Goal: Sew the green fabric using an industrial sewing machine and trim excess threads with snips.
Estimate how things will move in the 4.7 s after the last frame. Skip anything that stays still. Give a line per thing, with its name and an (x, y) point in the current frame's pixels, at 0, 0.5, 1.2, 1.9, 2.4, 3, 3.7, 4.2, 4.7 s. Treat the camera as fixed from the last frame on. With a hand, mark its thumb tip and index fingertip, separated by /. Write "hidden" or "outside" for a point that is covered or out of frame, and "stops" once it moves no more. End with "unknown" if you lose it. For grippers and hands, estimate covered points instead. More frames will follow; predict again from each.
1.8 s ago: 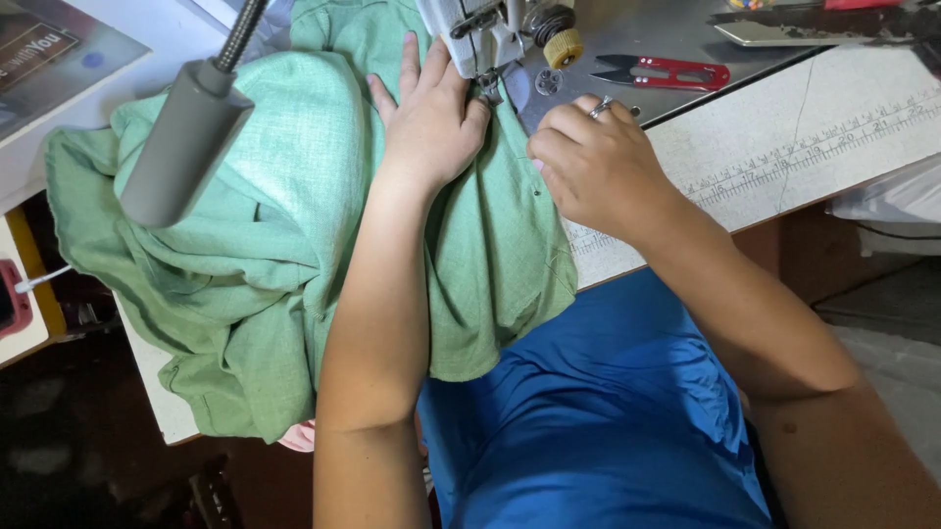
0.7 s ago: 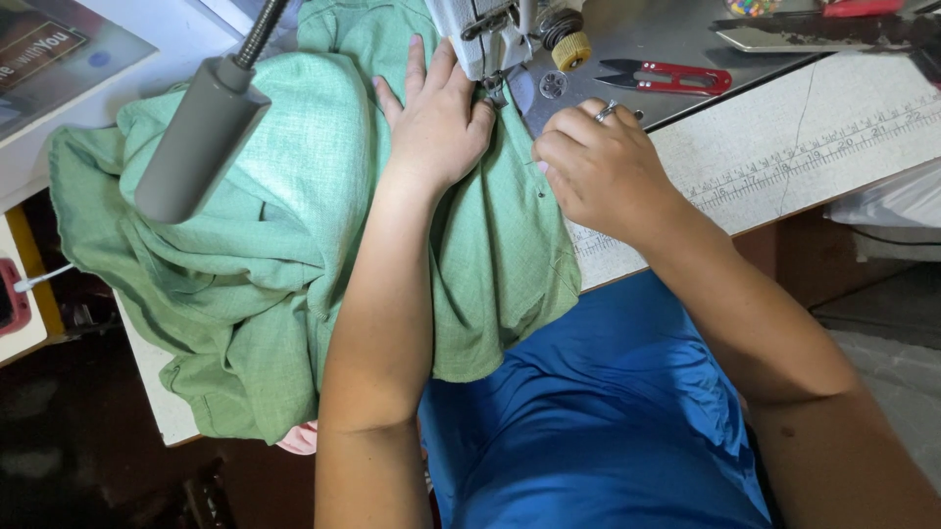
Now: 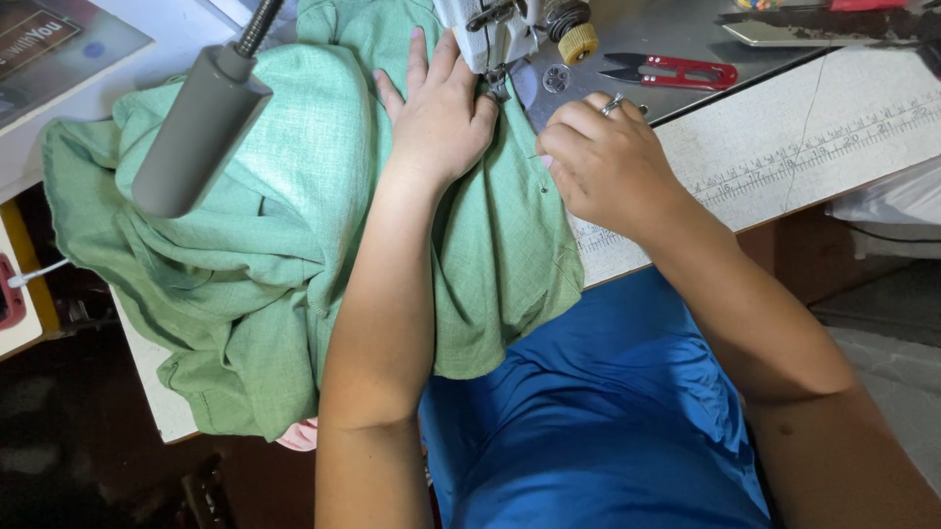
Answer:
left hand: (487, 97)/(476, 38) (484, 102)/(478, 31) (488, 99)/(478, 34) (486, 99)/(476, 41) (484, 95)/(473, 66) (483, 97)/(476, 43) (485, 102)/(475, 40) stops

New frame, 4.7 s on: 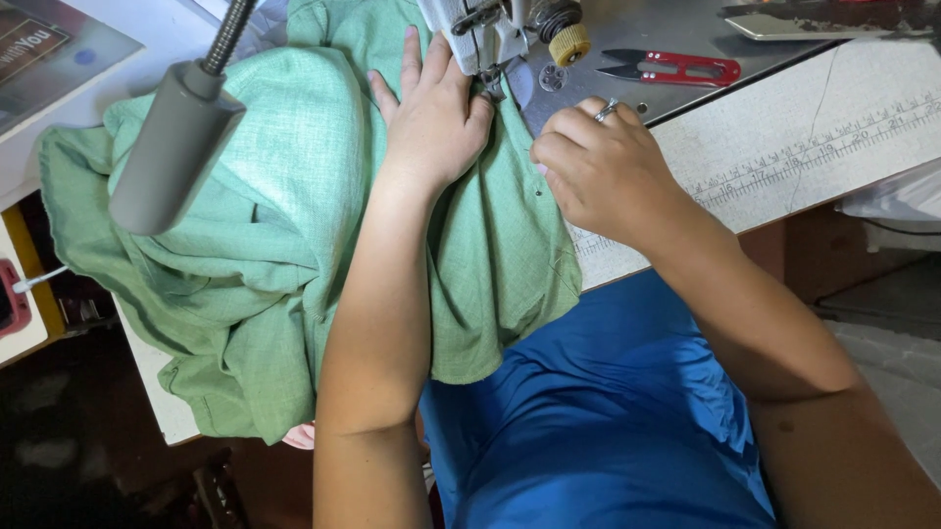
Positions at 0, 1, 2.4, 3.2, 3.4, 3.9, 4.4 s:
left hand: (481, 102)/(473, 31) (481, 97)/(470, 42) (484, 95)/(475, 45) (484, 95)/(477, 44) (485, 96)/(477, 43) (482, 95)/(476, 56) (483, 94)/(478, 59)
right hand: (546, 159)/(548, 163) (551, 146)/(556, 161) (558, 147)/(560, 158) (553, 144)/(562, 159) (555, 146)/(562, 159) (567, 154)/(564, 160) (567, 154)/(563, 161)

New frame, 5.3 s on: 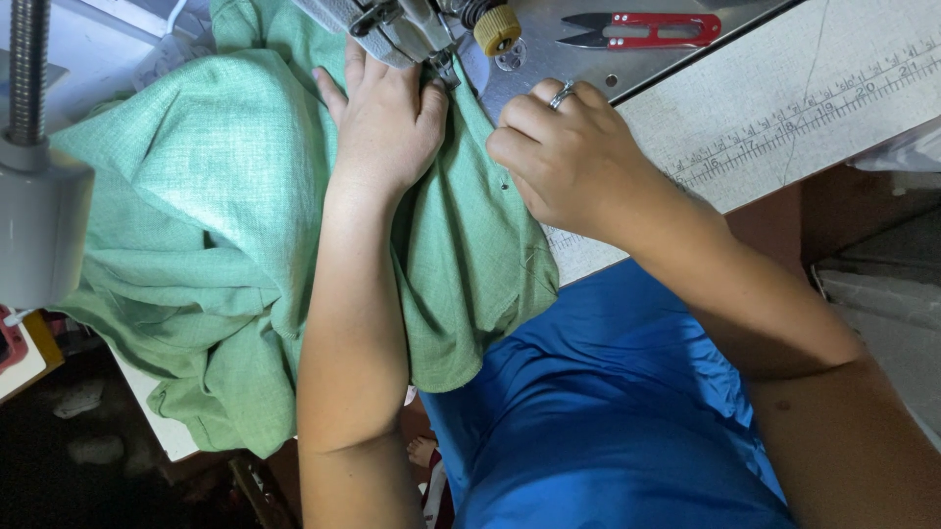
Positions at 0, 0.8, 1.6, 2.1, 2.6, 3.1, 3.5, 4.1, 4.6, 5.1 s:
left hand: (432, 89)/(423, 42) (431, 89)/(423, 41) (433, 88)/(420, 27) stops
right hand: (523, 146)/(520, 156) (522, 145)/(521, 156) (512, 143)/(517, 157) (507, 143)/(515, 159) (506, 151)/(514, 160) stops

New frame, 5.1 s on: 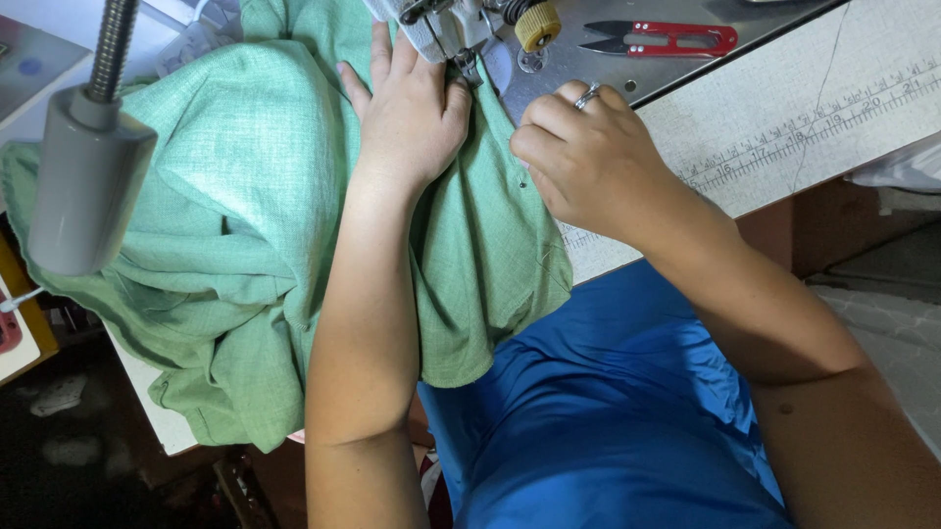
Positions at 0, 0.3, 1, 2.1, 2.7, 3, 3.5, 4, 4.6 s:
left hand: (456, 86)/(442, 22) (456, 87)/(442, 23) (456, 85)/(448, 28) (457, 86)/(445, 26) (458, 85)/(445, 23) (458, 86)/(443, 22) (458, 85)/(448, 26) (460, 88)/(452, 34) (464, 86)/(452, 56)
right hand: (524, 141)/(536, 154) (526, 142)/(537, 154) (543, 145)/(543, 156) (535, 140)/(540, 156) (530, 141)/(540, 156) (534, 141)/(542, 158) (537, 145)/(542, 158) (546, 143)/(546, 159) (553, 146)/(550, 157)

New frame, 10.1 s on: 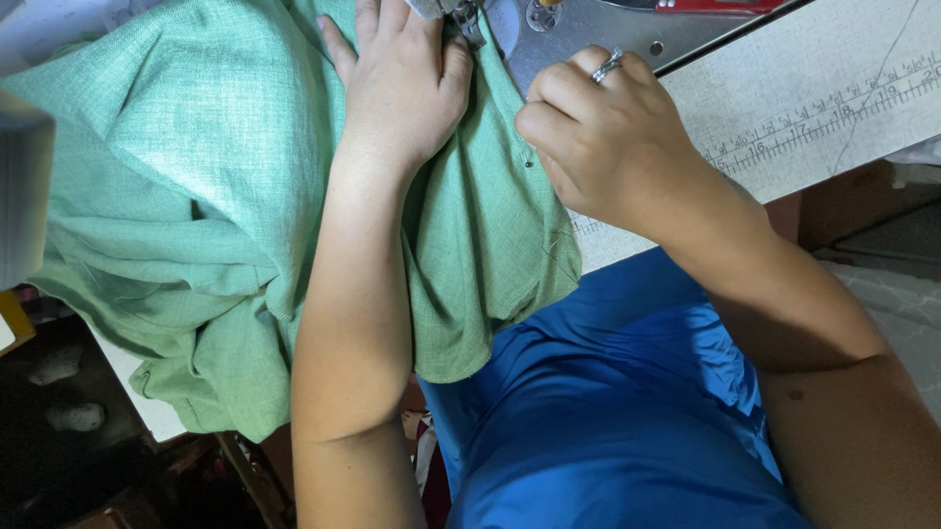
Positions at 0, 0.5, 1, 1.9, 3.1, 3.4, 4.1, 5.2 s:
left hand: (459, 45)/outside (457, 48)/outside (457, 48)/outside (457, 48)/(448, 7) (459, 47)/(449, 7) (460, 47)/(449, 10) (455, 43)/(451, 20) (458, 47)/(450, 21)

